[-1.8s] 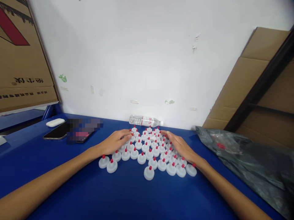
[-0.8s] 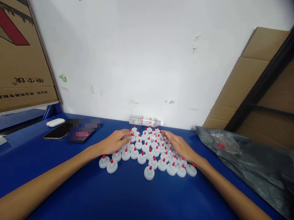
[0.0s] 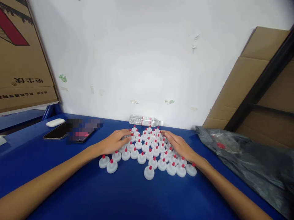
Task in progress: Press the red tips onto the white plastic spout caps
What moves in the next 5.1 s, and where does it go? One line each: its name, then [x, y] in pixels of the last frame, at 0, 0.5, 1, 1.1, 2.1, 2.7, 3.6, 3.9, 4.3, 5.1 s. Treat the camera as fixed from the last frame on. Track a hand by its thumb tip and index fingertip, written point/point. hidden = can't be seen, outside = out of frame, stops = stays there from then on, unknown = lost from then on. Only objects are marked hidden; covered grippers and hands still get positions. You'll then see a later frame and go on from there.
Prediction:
left hand: [132, 138]/[134, 135] [132, 137]/[134, 135] [133, 137]/[134, 135] [133, 138]/[134, 135] [133, 137]/[134, 135] [133, 137]/[134, 136] [132, 137]/[134, 133] [132, 137]/[134, 132] [132, 137]/[134, 130] [132, 137]/[134, 128]

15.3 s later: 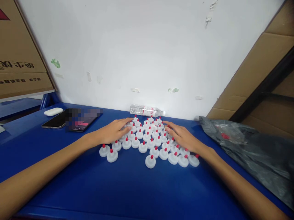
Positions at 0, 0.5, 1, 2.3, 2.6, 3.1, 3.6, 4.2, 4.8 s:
white plastic spout cap: [150, 162] [150, 162] [150, 162] [150, 162] [150, 162] [155, 155] [156, 152] [168, 145] [156, 146]
small red tip: [152, 156] [152, 156] [152, 156] [152, 156] [152, 156] [149, 152] [147, 147] hidden hidden
left hand: [132, 127]/[134, 119] [132, 127]/[134, 119] [132, 127]/[134, 119] [121, 113]/[122, 120] [137, 140]/[139, 141] [148, 155]/[152, 157] [150, 149]/[146, 150] [139, 143]/[130, 156] [145, 162]/[146, 164]
right hand: [167, 129]/[161, 122] [167, 129]/[161, 122] [166, 129]/[161, 122] [184, 115]/[171, 120] [184, 120]/[171, 123] [158, 152]/[154, 146] [151, 156]/[151, 150] [165, 142]/[161, 141] [155, 152]/[157, 151]

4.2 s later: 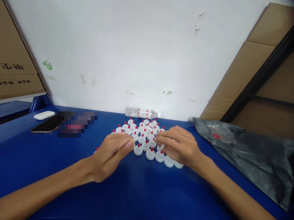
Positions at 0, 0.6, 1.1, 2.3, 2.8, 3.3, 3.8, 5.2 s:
white plastic spout cap: [162, 147] [151, 148] [146, 169] stops
white plastic spout cap: [150, 155] hidden hidden [149, 149] [148, 152] [147, 153] [153, 144] [149, 156]
small red tip: [152, 149] hidden hidden [152, 149] [139, 149] [137, 152] [135, 155] [135, 162]
left hand: [133, 145]/[124, 159] [139, 164]/[141, 166] [135, 157]/[135, 162] [138, 155]/[142, 156] [141, 152]/[140, 152] [134, 151]/[135, 158] [139, 156]/[138, 159] [137, 164]/[139, 166]
right hand: [159, 144]/[155, 143] [149, 154]/[151, 153] [143, 165]/[150, 166] [148, 155]/[147, 147] [146, 158]/[144, 148] [145, 159]/[144, 150] [153, 147]/[150, 142] [157, 167]/[156, 155]

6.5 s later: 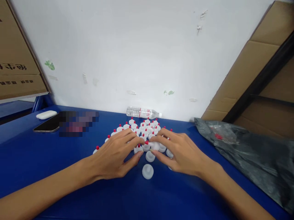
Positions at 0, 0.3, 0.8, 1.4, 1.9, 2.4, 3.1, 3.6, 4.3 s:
white plastic spout cap: [154, 146] [149, 149] [146, 155] [144, 151] [159, 132] [162, 145] [160, 162] stops
small red tip: [147, 143] [140, 150] hidden hidden hidden hidden hidden [133, 162] hidden
white plastic spout cap: [154, 144] [154, 144] [154, 144] [154, 144] [154, 144] [154, 144] [154, 144] [154, 144] [151, 161]
left hand: [140, 151]/[144, 147] [142, 153]/[142, 153] [138, 154]/[134, 161] [138, 149]/[133, 160] [136, 151]/[133, 159] [138, 156]/[140, 161] [137, 153]/[145, 150] [138, 147]/[138, 148] [144, 155]/[143, 156]
right hand: [154, 152]/[150, 143] [146, 161]/[146, 150] [148, 161]/[144, 151] [152, 150]/[143, 147] [163, 137]/[156, 133] [158, 147]/[158, 145] [155, 153]/[162, 155] [153, 152]/[156, 150] [144, 165]/[148, 157]

